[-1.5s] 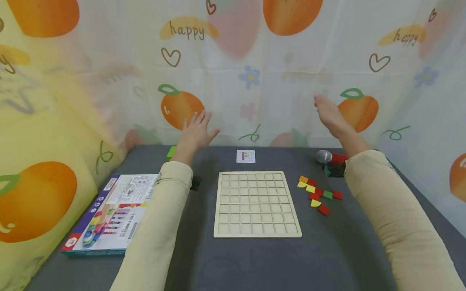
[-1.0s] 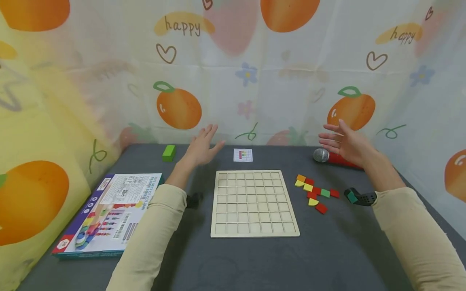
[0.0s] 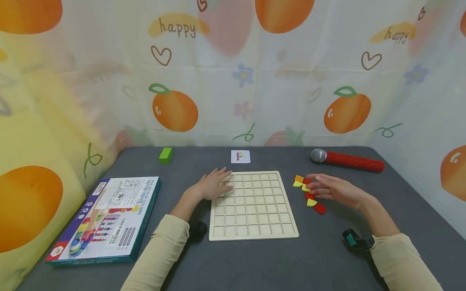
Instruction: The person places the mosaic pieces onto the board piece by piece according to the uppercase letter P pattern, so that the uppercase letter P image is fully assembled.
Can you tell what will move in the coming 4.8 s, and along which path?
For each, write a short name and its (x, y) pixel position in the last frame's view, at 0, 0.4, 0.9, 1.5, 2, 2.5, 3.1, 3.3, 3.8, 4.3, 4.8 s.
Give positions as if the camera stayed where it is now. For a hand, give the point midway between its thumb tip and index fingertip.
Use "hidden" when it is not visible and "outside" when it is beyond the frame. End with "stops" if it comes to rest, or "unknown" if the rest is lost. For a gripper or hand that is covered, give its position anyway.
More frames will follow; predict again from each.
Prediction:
yellow quarter-circle mosaic tile: (312, 203) (312, 203) (312, 203) (312, 203) (312, 203) (310, 201) (313, 201) (313, 201) (313, 195) (309, 190) (304, 190)
right hand: (306, 178) (304, 183) (302, 187) (300, 194) (299, 197) (300, 197) (302, 199) (303, 200) (304, 195) (301, 189) (298, 190)

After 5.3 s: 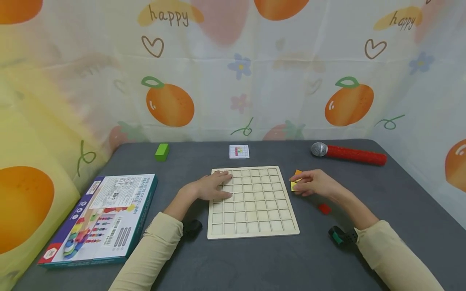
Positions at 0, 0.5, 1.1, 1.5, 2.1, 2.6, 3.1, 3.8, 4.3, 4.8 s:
yellow quarter-circle mosaic tile: (293, 186) (281, 181) (267, 178) (261, 177) (257, 179) stops
right hand: (288, 185) (276, 181) (262, 176) (257, 175) (253, 177) (252, 177) (253, 173) (268, 162) (287, 153) (293, 153)

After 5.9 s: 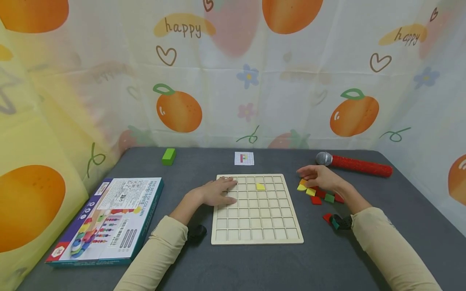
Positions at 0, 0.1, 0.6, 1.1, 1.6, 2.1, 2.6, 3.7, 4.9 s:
orange square mosaic tile: (303, 182) (303, 182) (303, 182) (303, 181) (302, 180) (301, 179) (297, 173) (276, 172) (258, 177)
right hand: (296, 178) (297, 178) (298, 179) (297, 179) (296, 178) (295, 179) (292, 174) (271, 173) (254, 176)

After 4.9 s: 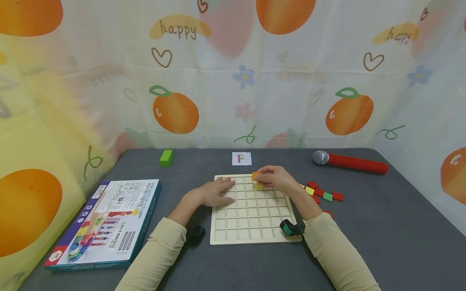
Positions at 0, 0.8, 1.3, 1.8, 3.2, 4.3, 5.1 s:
orange square mosaic tile: (256, 176) (255, 181) (255, 184) (253, 186) stops
right hand: (251, 176) (251, 179) (251, 181) (250, 181) (250, 178) (276, 162) (299, 172)

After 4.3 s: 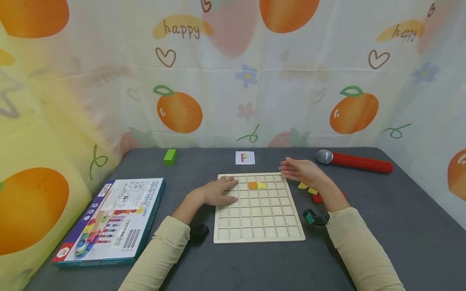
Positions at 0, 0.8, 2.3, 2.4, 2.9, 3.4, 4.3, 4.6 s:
red square mosaic tile: (330, 215) (330, 215) (330, 215) (330, 215) (331, 215) (330, 210) (301, 192) (293, 189)
right hand: (280, 161) (303, 171) (322, 210) (322, 211) (319, 211) (319, 211) (297, 191) (289, 189)

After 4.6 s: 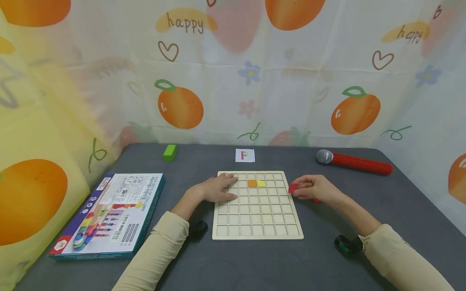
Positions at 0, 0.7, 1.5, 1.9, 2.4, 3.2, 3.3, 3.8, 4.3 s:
red square mosaic tile: (293, 188) (275, 184) (261, 180) (254, 180) (250, 181) (248, 181) (247, 181) stops
right hand: (289, 188) (270, 183) (258, 177) (252, 177) (248, 177) (244, 178) stops

